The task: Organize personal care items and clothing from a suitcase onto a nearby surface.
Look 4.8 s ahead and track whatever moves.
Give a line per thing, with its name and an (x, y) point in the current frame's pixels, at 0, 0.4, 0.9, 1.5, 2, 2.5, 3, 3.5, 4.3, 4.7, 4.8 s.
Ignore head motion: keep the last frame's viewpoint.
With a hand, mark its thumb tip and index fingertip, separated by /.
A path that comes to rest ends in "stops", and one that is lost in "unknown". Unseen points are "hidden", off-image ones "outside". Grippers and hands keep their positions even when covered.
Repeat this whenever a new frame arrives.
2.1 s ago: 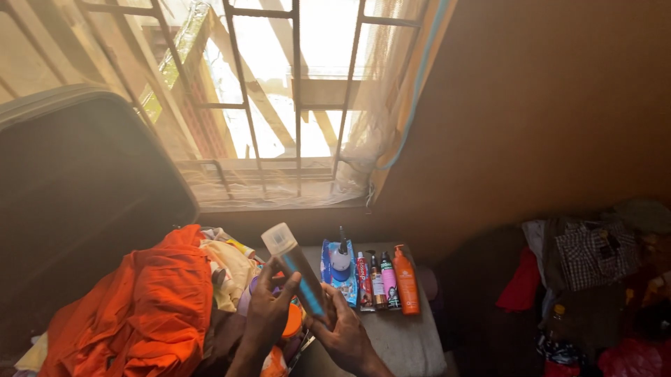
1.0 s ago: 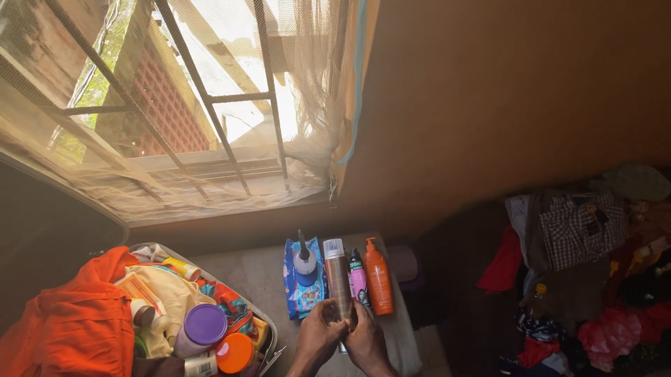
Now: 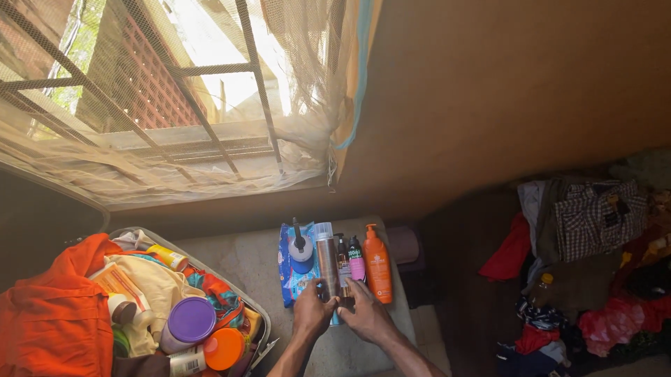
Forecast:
orange garment: (58, 312) (58, 312) (58, 312) (58, 312) (58, 312) (58, 312) (58, 312) (58, 312) (129, 316) (126, 311) (124, 312)
left hand: (336, 299)/(321, 280) (341, 295)/(326, 277) (344, 292)/(327, 276) (339, 294)/(326, 275) (313, 291)/(301, 280) (200, 302)/(190, 293) outside outside outside outside outside
right hand: (340, 310)/(350, 277) (361, 287)/(368, 262) (362, 291)/(371, 267) (356, 290)/(365, 268) (324, 292)/(329, 269) (248, 297)/(253, 270) outside/(94, 350) outside outside outside outside

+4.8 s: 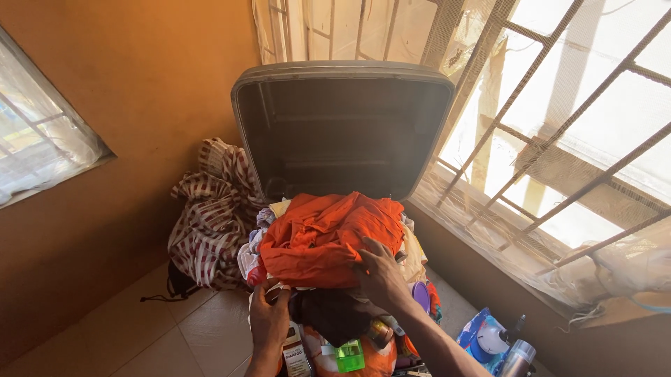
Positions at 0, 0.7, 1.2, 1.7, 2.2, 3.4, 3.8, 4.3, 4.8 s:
orange garment: (330, 239) (327, 222) (343, 193) (347, 176) (350, 180) (341, 189) (333, 220) (332, 221) (329, 199)
left hand: (287, 286)/(278, 281) (301, 275)/(291, 268) (320, 270)/(307, 257) (330, 270)/(317, 256) (336, 268)/(323, 256) (304, 236)/(349, 235) (304, 227)/(347, 218) (311, 229)/(323, 219) (322, 203)/(332, 197)
right hand: (355, 268)/(355, 253) (371, 206)/(368, 203) (390, 172)/(385, 168) (397, 148)/(392, 144) (405, 155)/(399, 155) (395, 160)/(387, 147) (376, 212)/(369, 194) (418, 234)/(415, 219) (391, 259)/(400, 241)

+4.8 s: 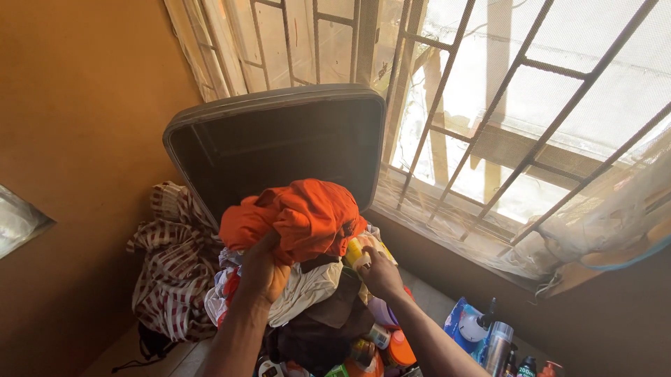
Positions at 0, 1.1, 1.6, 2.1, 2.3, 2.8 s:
orange garment: (294, 220) (255, 185) (235, 178) (238, 183) (236, 185) (229, 195)
left hand: (276, 227)/(285, 220) (236, 188)/(238, 176) (213, 183)/(215, 157) (211, 184)/(214, 167) (207, 185)/(210, 167) (223, 199)/(224, 172)
right hand: (358, 268)/(365, 248) (357, 268)/(365, 250) (359, 269)/(365, 249) (361, 265)/(360, 248) (363, 262)/(366, 243) (360, 249)/(368, 233)

